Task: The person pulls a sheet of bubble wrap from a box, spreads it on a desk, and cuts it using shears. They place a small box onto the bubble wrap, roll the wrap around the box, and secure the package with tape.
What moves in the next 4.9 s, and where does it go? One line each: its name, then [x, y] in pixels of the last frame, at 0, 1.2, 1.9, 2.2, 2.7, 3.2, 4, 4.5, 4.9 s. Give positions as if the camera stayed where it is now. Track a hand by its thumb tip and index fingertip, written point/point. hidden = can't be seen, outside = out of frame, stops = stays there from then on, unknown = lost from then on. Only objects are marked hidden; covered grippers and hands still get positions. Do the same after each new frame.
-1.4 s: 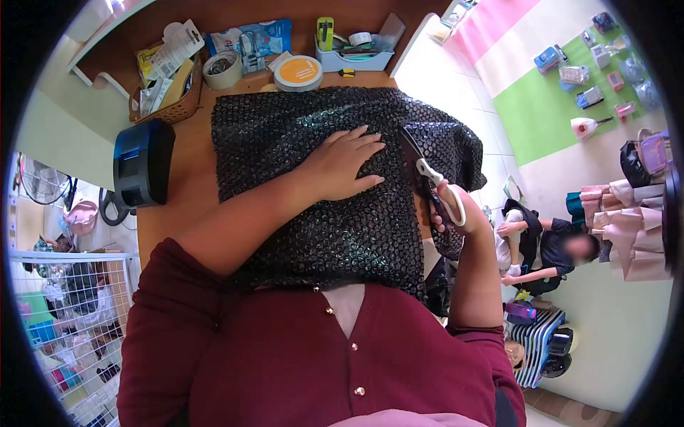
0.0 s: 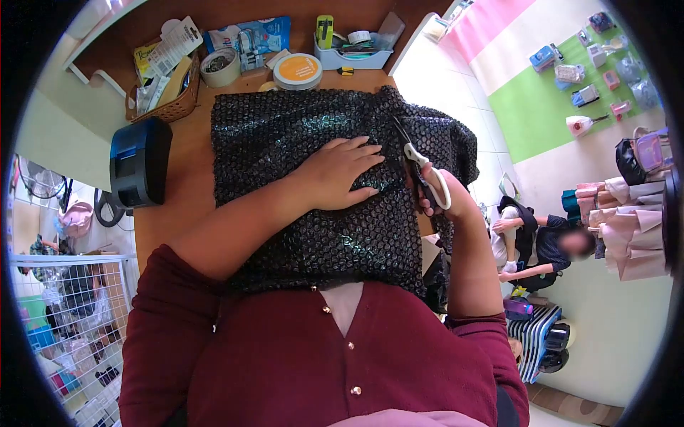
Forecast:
black and white scissors: [415, 158] [443, 156] [419, 167] [415, 167] [416, 168] [415, 165] [406, 153] [402, 149] [399, 149]
rectangular black bubble wrap sheet: [315, 201] [308, 192] [296, 190] stops
left hand: [370, 191]/[380, 157] [360, 198]/[376, 168] [351, 201]/[368, 170] unknown
right hand: [424, 157]/[410, 188] [456, 182]/[444, 197] [436, 168]/[428, 197] [433, 167]/[427, 197] [438, 173]/[427, 203] [433, 165]/[429, 202] [414, 149]/[422, 189] [411, 149]/[410, 187] [409, 145]/[409, 186]

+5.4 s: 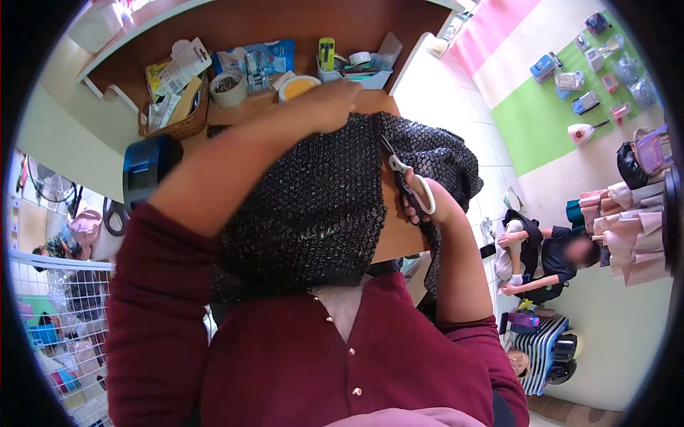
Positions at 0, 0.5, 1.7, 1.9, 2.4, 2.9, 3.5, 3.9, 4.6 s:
black and white scissors: [400, 168] [403, 166] [401, 171] [402, 170] [402, 170] [400, 168] [400, 172] [408, 167] [402, 183]
rectangular black bubble wrap sheet: [299, 203] [306, 200] [308, 203] [310, 205] [310, 209] [312, 210] [309, 210] [302, 203] [285, 215]
left hand: [358, 110]/[358, 90] [371, 121]/[357, 116] [365, 119]/[365, 118] [369, 129]/[368, 126] [371, 134]/[370, 132] [372, 142]/[374, 137] [373, 148]/[377, 145] [358, 125]/[357, 102] [408, 182]/[403, 185]
right hand: [405, 167]/[408, 203] [410, 168]/[405, 203] [410, 182]/[403, 210] [410, 184]/[402, 205] [410, 185]/[402, 205] [410, 183]/[403, 206] [401, 190]/[403, 208] [424, 188]/[406, 203] [402, 208]/[398, 213]

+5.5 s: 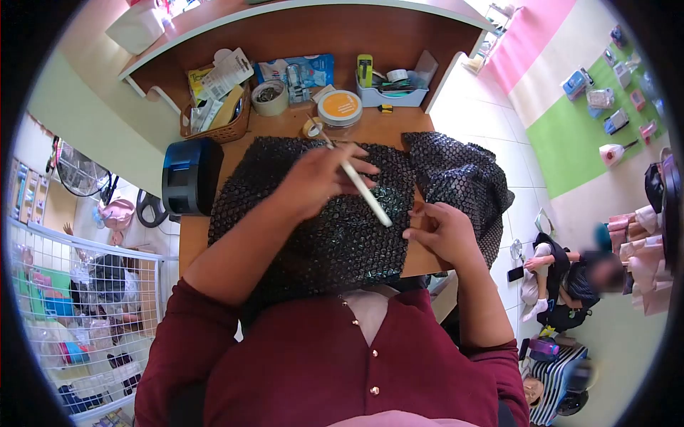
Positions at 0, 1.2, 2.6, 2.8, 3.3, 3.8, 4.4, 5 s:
black and white scissors: [348, 171] [259, 154] stops
large crumpled black bubble wrap: [462, 181] [485, 219] [518, 298] [537, 256] [496, 286] [442, 264] [446, 279] [446, 279]
left hand: [347, 143]/[361, 154] [389, 183]/[371, 177] [477, 251]/[474, 244] [491, 232]/[489, 226] [461, 245]/[468, 235] [347, 232]/[353, 217] [347, 238]/[346, 206] [350, 238]/[348, 206]
right hand: [409, 235]/[414, 215] [439, 222]/[444, 214] [557, 307]/[566, 294] [577, 334]/[584, 302] [514, 295]/[510, 288] [424, 284]/[427, 267] [480, 189]/[492, 189] [462, 185]/[465, 181]

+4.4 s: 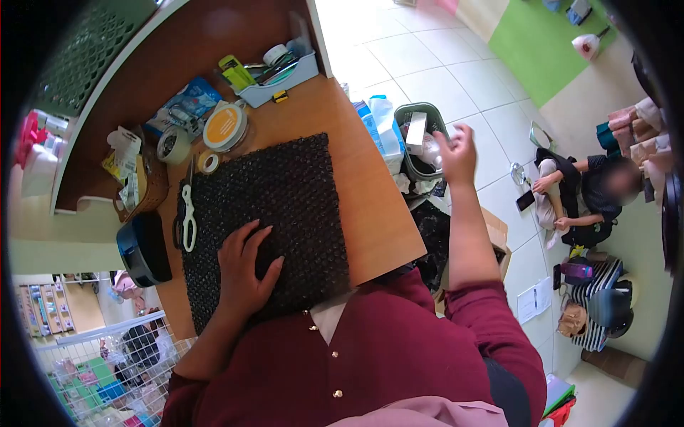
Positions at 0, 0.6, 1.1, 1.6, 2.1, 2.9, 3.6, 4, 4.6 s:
rectangular black bubble wrap sheet: [269, 222] [269, 222] [269, 222] [269, 222] [276, 231] [299, 212] [307, 223] [317, 221] [298, 235]
small white and pink box: [416, 131] [423, 127] [441, 141] [241, 235] [177, 217] [181, 219] [179, 215] [222, 238] [188, 268]
left hand: [278, 263]/[265, 230] [278, 265]/[265, 232] [279, 263]/[265, 233] [233, 262]/[235, 237] [173, 218]/[184, 197] [173, 218]/[191, 198] [175, 212]/[179, 199] [214, 234]/[232, 216] [183, 263]/[192, 246]
right hand: [436, 134]/[453, 129] [423, 131]/[425, 125] [460, 171]/[455, 134] [252, 280]/[244, 229] [282, 278]/[271, 226] [266, 277]/[266, 225] [333, 293]/[306, 250] [297, 271]/[270, 227] [341, 225]/[343, 178]

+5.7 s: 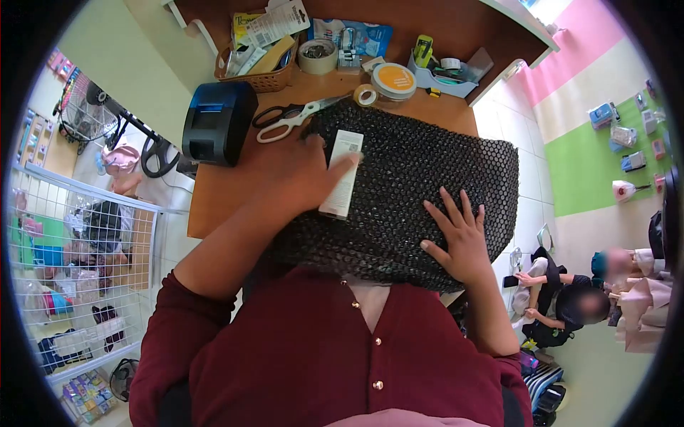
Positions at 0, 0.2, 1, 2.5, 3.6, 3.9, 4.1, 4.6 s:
small white and pink box: [342, 174] [353, 178] [351, 191] [343, 179] [349, 185] [349, 185] [349, 185] [340, 181]
left hand: [349, 166]/[315, 151] [322, 150]/[294, 137] [322, 183]/[352, 168] [351, 151]/[343, 127] [324, 138]/[313, 118] [321, 131]/[312, 109] stops
right hand: [422, 243]/[430, 204] [433, 246]/[440, 204] [367, 265]/[355, 253] [344, 235]/[364, 173] [342, 238]/[365, 180] [346, 237]/[369, 181] [352, 237]/[369, 181] [342, 235]/[359, 186]

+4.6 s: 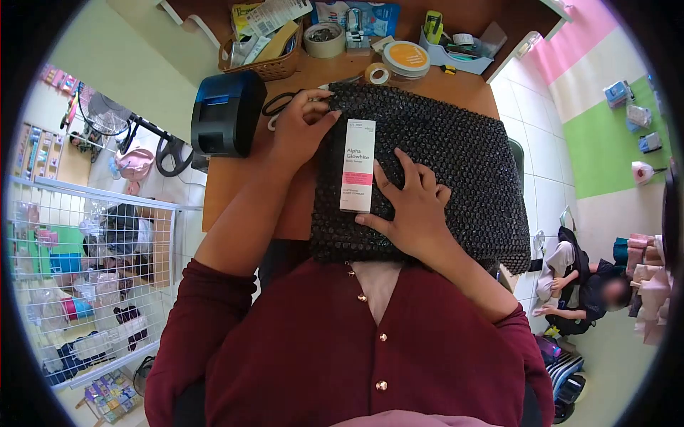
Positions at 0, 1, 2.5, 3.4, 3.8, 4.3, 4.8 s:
rectangular black bubble wrap sheet: [420, 173] [420, 173] [420, 173] [420, 184] [426, 169] [434, 167] [433, 162]
small white and pink box: [358, 165] [356, 164] [366, 152] stops
left hand: [337, 115]/[327, 95] [344, 129]/[331, 114] [325, 248]/[359, 230] [320, 255]/[336, 246] [353, 191]/[362, 178] [362, 174]/[358, 159] [358, 170]/[349, 162]
right hand: [363, 222]/[379, 169] [354, 214]/[355, 160] [412, 190]/[421, 143] [481, 244]/[500, 209] [503, 229]/[486, 227] [565, 226]/[551, 218] [563, 241]/[560, 234]

